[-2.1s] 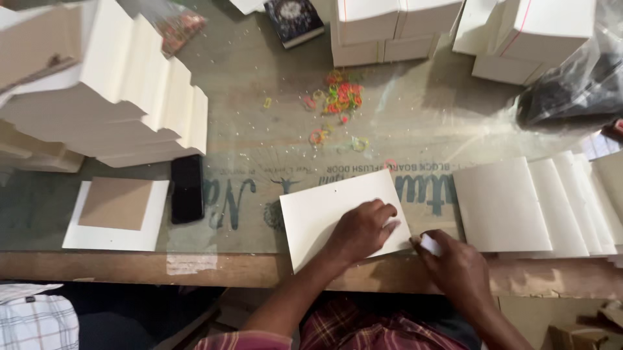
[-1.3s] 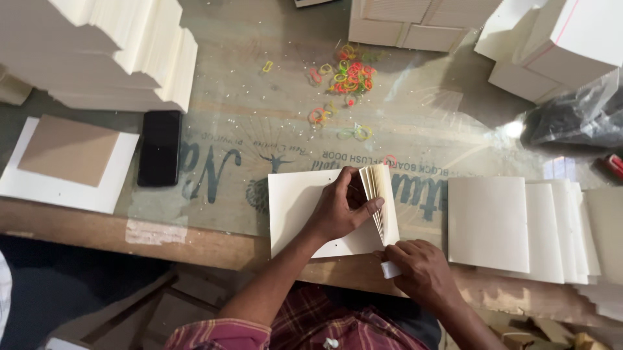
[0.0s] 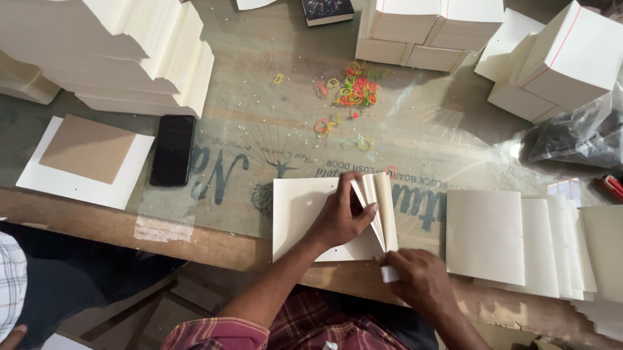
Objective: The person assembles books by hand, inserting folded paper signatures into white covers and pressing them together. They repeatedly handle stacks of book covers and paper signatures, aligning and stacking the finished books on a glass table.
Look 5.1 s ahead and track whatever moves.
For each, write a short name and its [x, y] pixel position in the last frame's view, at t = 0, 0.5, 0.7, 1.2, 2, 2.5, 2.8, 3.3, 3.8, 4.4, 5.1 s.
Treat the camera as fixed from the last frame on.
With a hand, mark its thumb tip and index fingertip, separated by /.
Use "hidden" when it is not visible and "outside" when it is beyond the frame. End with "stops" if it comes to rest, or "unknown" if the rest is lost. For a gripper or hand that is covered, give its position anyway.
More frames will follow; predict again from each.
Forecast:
small white folding tool: [390, 274] [442, 202] [342, 218] hidden hidden hidden hidden [345, 226] [406, 259] [375, 279] [378, 275]
white paper signature: hidden [361, 211] [331, 213] [339, 218] [337, 216] [334, 221] [323, 221] [322, 215] [430, 222] stops
left hand: [374, 205]/[361, 182] [313, 226]/[321, 210] [303, 233]/[304, 207] [305, 240]/[303, 210] [310, 260]/[298, 232] [322, 244]/[309, 216] [312, 226]/[328, 194] [323, 246]/[318, 200] [366, 239]/[361, 225] [370, 213]/[360, 190] [367, 212]/[354, 201]
right hand: [394, 276]/[385, 263] [420, 207]/[420, 206] [340, 225]/[346, 209] [339, 219]/[343, 190] [329, 217]/[333, 186] [333, 216]/[333, 189] [363, 208]/[347, 193] [342, 230]/[360, 210] [413, 263]/[409, 258] [380, 272]/[372, 265] [384, 273]/[376, 264]

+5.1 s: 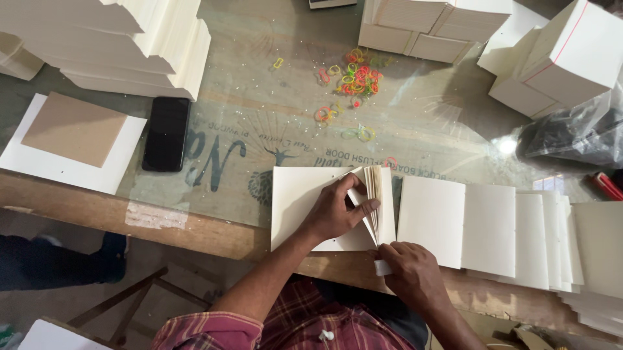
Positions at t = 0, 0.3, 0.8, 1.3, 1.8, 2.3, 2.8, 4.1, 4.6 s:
small white folding tool: [384, 267] [383, 270] [411, 223] [419, 201] hidden hidden hidden [365, 260] [448, 226]
white paper signature: hidden hidden hidden [346, 212] [324, 213] [315, 214] [318, 213] [319, 215] [427, 222]
left hand: [377, 204]/[363, 193] [378, 205]/[367, 191] [374, 206]/[382, 189] [310, 236]/[317, 211] [295, 235]/[307, 210] [303, 258]/[290, 217] [305, 258]/[292, 225] [313, 228]/[331, 197] [312, 228]/[305, 200]
right hand: [389, 266]/[381, 257] [384, 266]/[380, 257] [404, 218]/[396, 216] [404, 208]/[411, 208] [331, 221]/[336, 224] [321, 214]/[324, 180] [318, 214]/[318, 183] [364, 269]/[355, 238] [430, 227]/[458, 205]

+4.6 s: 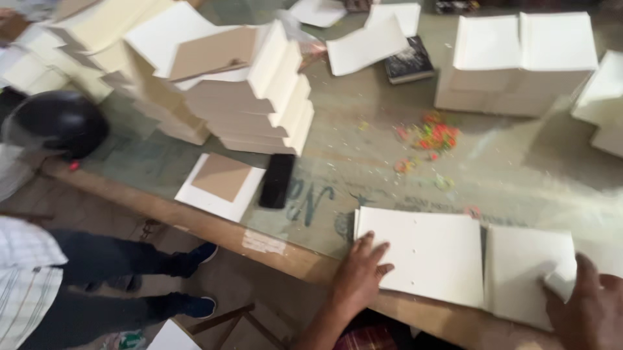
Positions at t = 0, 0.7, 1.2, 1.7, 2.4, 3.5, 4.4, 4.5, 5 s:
small white folding tool: [559, 282] [524, 295] [497, 306] [469, 317] [474, 320] [379, 254] hidden hidden hidden
white paper signature: [529, 275] outside [527, 264] stops
white paper signature: hidden hidden hidden hidden hidden [402, 249] [390, 244] stops
left hand: [392, 269]/[385, 241] [406, 266]/[389, 247] [462, 253]/[461, 244] [460, 241]/[449, 218] [460, 243]/[452, 232] [375, 267]/[381, 241] [379, 286]/[372, 257] stops
right hand: [533, 282]/[569, 257] [545, 301]/[546, 273] [473, 297]/[487, 309] [471, 312]/[464, 302] [478, 319]/[467, 305] [381, 259]/[386, 252] [401, 247]/[406, 218] stops

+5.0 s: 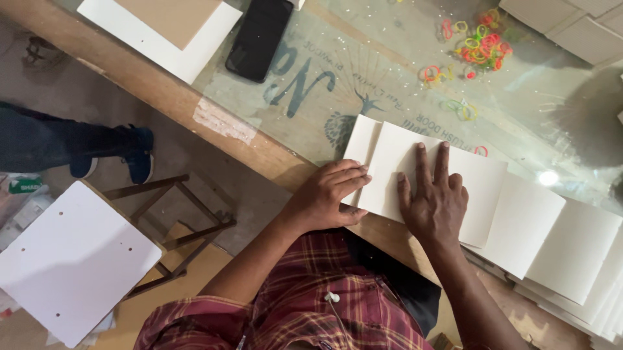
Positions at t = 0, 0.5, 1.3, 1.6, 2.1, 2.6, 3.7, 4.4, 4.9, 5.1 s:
stack of white punched sheets: [412, 178] [412, 178] [412, 178] [432, 183] [410, 193] [387, 185] [402, 187] stops
small white folding tool: hidden hidden [433, 198] [605, 272] [471, 235] [454, 226] [427, 250] stops
white paper signature: [404, 175] [396, 179] [396, 172] [545, 231] [517, 221] stops
left hand: [364, 210]/[368, 178] [388, 204]/[394, 162] [386, 203]/[415, 160] [390, 180]/[370, 136] [383, 168]/[364, 152] [336, 157]/[327, 150] [458, 199]/[451, 188] [461, 186]/[446, 162] [462, 192]/[442, 173] [463, 191]/[445, 175]
right hand: [403, 177]/[422, 146] [414, 184]/[426, 149] [421, 196]/[450, 186] [578, 261]/[609, 248] [460, 240]/[496, 218] [445, 225]/[466, 220] [424, 249]/[427, 239] [434, 254]/[430, 243] [429, 257]/[427, 242] [428, 254]/[428, 245]

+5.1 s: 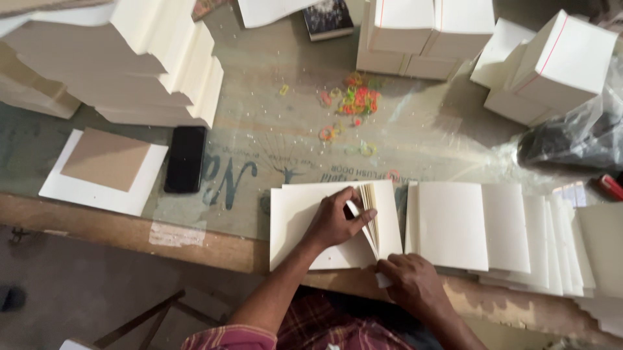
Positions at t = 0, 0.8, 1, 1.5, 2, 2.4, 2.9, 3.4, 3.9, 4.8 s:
stack of white punched sheets: [334, 227] [341, 214] stops
small white folding tool: [384, 279] [424, 213] [347, 228] hidden hidden hidden hidden hidden hidden hidden
white paper signature: hidden [354, 226] [319, 222] [318, 224] [314, 213] [313, 213] [314, 213] [315, 213] [313, 211] [316, 225]
left hand: [376, 212]/[361, 206] [325, 236]/[329, 213] [299, 239]/[301, 215] [300, 247]/[298, 219] [304, 257]/[293, 226] [304, 256]/[292, 226] [303, 257]/[293, 226] [303, 258]/[293, 227] [305, 257]/[292, 226] [313, 220]/[319, 199]
right hand: [386, 278]/[381, 270] [401, 222]/[405, 223] [339, 233]/[348, 219] [333, 228]/[339, 204] [320, 216]/[323, 187] [321, 216]/[322, 186] [322, 216]/[322, 185] [324, 217]/[325, 185] [321, 215]/[324, 185] [352, 215]/[336, 205]

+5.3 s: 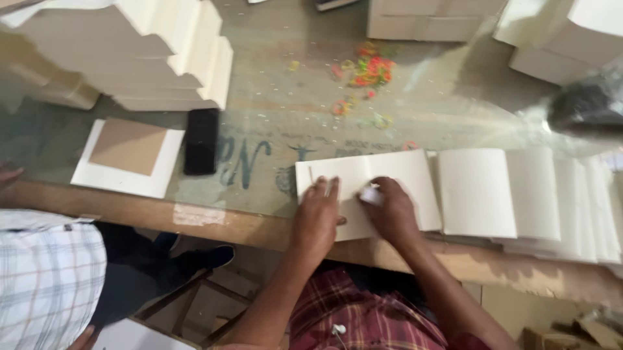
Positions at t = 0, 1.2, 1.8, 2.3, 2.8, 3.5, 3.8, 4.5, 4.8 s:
stack of white punched sheets: [366, 196] [346, 202] [344, 200] [345, 201] [343, 202] [349, 202] [348, 202] [340, 203] [338, 200]
small white folding tool: [370, 195] [412, 234] [400, 253] [400, 254] [405, 247] [421, 235] [396, 249] [426, 209] [416, 177]
white paper signature: [343, 198] [445, 188] stops
left hand: [332, 210]/[332, 181] [383, 195]/[381, 187] [383, 190]/[368, 169] [377, 186]/[366, 175] [379, 193]/[360, 166] [370, 189]/[376, 178] [383, 189]/[373, 184] [370, 186]/[361, 155] [340, 178]/[316, 151]
right hand: [357, 200]/[375, 179] [396, 229]/[414, 245] [400, 252]/[395, 244] [403, 255]/[393, 243] [392, 247]/[399, 240] [408, 229]/[422, 233] [394, 242]/[387, 234] [404, 202]/[411, 204] [396, 186]/[397, 176]

